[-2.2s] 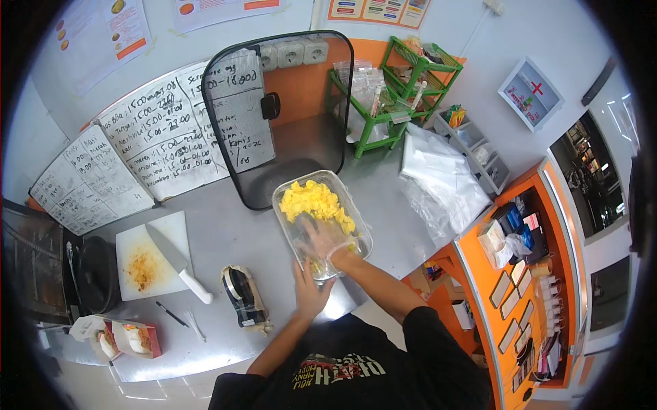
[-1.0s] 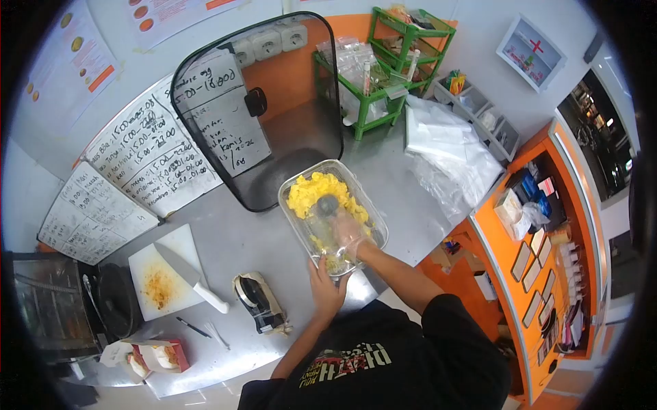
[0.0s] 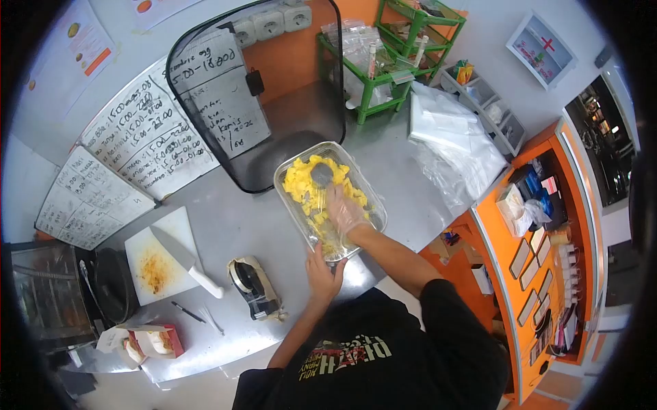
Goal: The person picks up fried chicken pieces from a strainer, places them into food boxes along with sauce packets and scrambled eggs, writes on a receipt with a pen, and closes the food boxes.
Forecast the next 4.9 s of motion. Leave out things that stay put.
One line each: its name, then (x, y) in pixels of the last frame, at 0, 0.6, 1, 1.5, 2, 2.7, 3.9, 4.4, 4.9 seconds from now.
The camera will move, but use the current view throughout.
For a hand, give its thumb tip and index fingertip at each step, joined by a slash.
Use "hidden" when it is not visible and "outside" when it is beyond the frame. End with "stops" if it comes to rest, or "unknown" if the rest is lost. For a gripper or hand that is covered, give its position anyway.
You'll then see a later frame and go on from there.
metal measuring scoop: (322, 176) (297, 169) (302, 200) (329, 230) (315, 231) (319, 240) (321, 238) (318, 240) (323, 235)
clear container of scrambled eggs: (330, 200) (312, 194) (312, 193) (319, 193) stops
left hand: (344, 260)/(318, 242) (335, 253)/(315, 244) (333, 252)/(317, 246) (332, 252)/(307, 237) (331, 251)/(304, 236) (331, 251)/(307, 237) stops
right hand: (333, 204)/(333, 188) (314, 199)/(307, 177) (326, 217)/(317, 205) (353, 238)/(354, 237) (332, 239)/(334, 241) (334, 239)/(342, 248) (343, 242)/(344, 240) (334, 239)/(342, 247) (340, 238)/(343, 245)

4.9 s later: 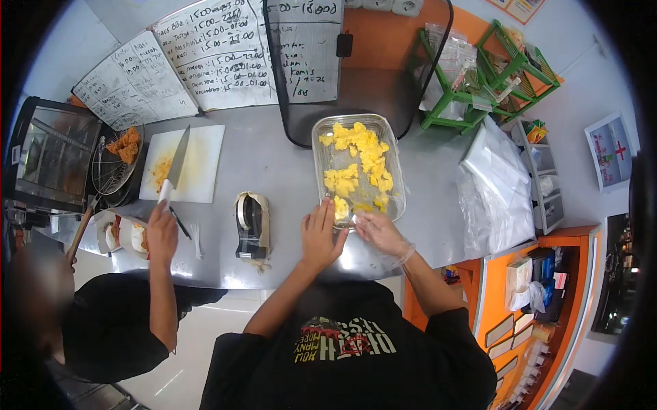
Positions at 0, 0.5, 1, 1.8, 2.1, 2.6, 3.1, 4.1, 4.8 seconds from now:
metal measuring scoop: (342, 210) (363, 208) (355, 222) (116, 242) (118, 238) (188, 236) (364, 213) (349, 213) (349, 209)
left hand: (346, 230)/(330, 203) (351, 232)/(337, 204) (167, 272)/(159, 267) (139, 251)/(133, 245) (139, 250)/(132, 244) (160, 266)/(152, 261) (335, 220)/(320, 197) (343, 220)/(327, 194) (348, 224)/(331, 197)
right hand: (356, 221)/(356, 229) (380, 219)/(377, 227) (373, 244)/(367, 246) (123, 240)/(125, 245) (123, 237)/(125, 243) (203, 258)/(200, 258) (381, 230)/(379, 222) (359, 214)/(365, 224) (360, 223)/(363, 224)

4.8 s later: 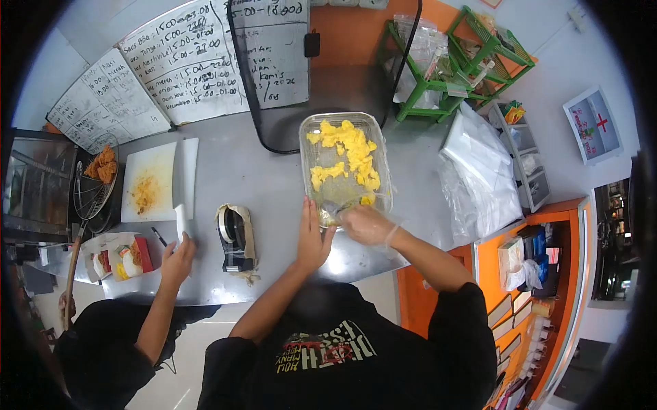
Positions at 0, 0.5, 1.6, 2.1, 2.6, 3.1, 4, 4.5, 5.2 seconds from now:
metal measuring scoop: (332, 210) (325, 206) (325, 203) (333, 194) (329, 212) (349, 207) (140, 277) (94, 265) (121, 260)
left hand: (332, 226)/(312, 200) (329, 228)/(311, 202) (330, 224)/(312, 198) (338, 229)/(326, 202) (333, 229)/(321, 201) (332, 229)/(320, 201) (140, 305)/(138, 302) (143, 288)/(128, 295) (140, 290)/(126, 294)
right hand: (344, 223)/(348, 224) (340, 208)/(340, 216) (339, 213)/(344, 223) (345, 210)/(346, 222) (339, 222)/(342, 230) (371, 222)/(365, 226) (130, 291)/(132, 296) (95, 279)/(89, 273) (98, 270)/(95, 264)

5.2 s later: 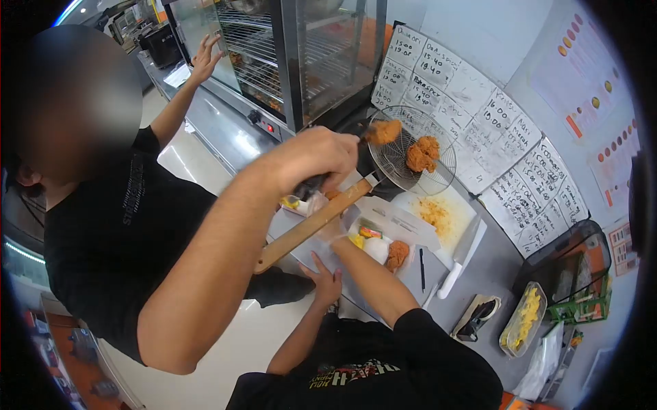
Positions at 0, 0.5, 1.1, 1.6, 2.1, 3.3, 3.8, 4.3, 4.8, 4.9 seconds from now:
metal measuring scoop: (373, 241) (429, 279) (526, 332) (528, 329) (528, 329) hidden hidden hidden hidden hidden
white paper receipt: hidden hidden hidden hidden hidden outside outside outside (330, 168) (356, 211)
left hand: (339, 271)/(311, 255) (336, 266)/(312, 249) (427, 320)/(430, 312) (447, 341)/(446, 337) (499, 348)/(500, 344) (298, 265)/(298, 260) (356, 159)/(351, 162) (236, 158)/(232, 159) unknown
right hand: (309, 204)/(310, 193) (441, 311)/(438, 303) (531, 348)/(529, 347) (427, 343)/(423, 338) (519, 372)/(525, 365) (501, 388)/(500, 367) (515, 322)/(528, 294) outside unknown

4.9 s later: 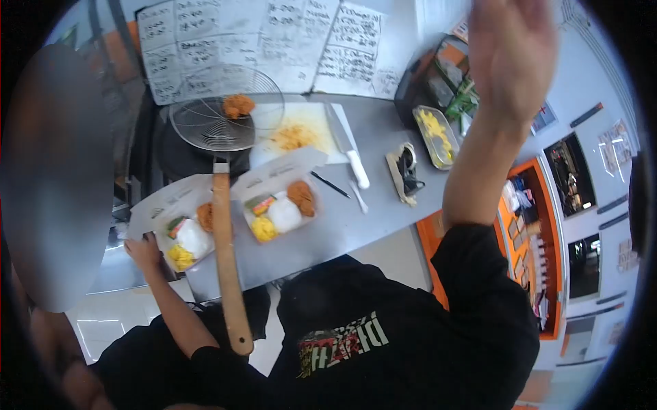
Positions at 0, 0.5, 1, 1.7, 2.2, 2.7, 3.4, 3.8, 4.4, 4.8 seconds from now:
white paper receipt: (246, 211) (363, 217) (348, 215) stops
black pen: (331, 184) (331, 184) (331, 184) (377, 213) (376, 225) stops
left hand: (135, 215)/(131, 209) (263, 290)/(261, 284) (351, 233)/(339, 215) (355, 231)/(338, 211) stops
right hand: outside (370, 214)/(366, 194) (366, 217)/(358, 206) (356, 213)/(358, 208) (358, 225)/(361, 222) stops

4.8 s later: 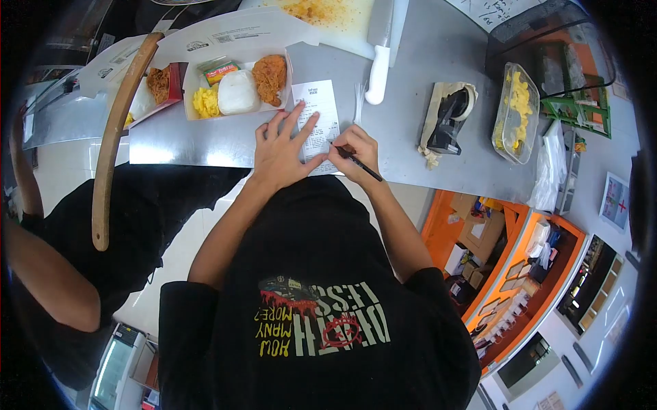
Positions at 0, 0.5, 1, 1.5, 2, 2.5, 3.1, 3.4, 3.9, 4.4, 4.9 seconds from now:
white paper receipt: (316, 126) (317, 126) (317, 126) (317, 126) (317, 125) (317, 125) (334, 130) (352, 124) (350, 118) stops
black pen: (356, 162) (359, 163) (357, 166) (359, 167) (360, 168) (350, 172) (376, 144) (355, 118) stops
red and white cardboard food box: (238, 87) (238, 87) (238, 87) (238, 87) (238, 87) (238, 87) (238, 87) (238, 87) (237, 84) (256, 98) (253, 101)
left hand: (323, 156)/(317, 116) (323, 156)/(317, 116) (322, 156)/(317, 116) (323, 156)/(316, 116) (324, 156)/(317, 115) (320, 160)/(316, 117) (334, 162)/(332, 116) (341, 153)/(338, 106) (179, 61)/(171, 49) (194, 104)/(199, 73) (199, 112)/(200, 77)
right hand: (332, 148)/(338, 147) (335, 147)/(342, 147) (330, 154)/(338, 151) (333, 154)/(339, 152) (340, 145)/(346, 146) (326, 158)/(329, 155) (364, 137)/(370, 136) (362, 135)/(371, 121) (293, 43)/(301, 20) (296, 93)/(299, 83) (298, 104)/(300, 90)

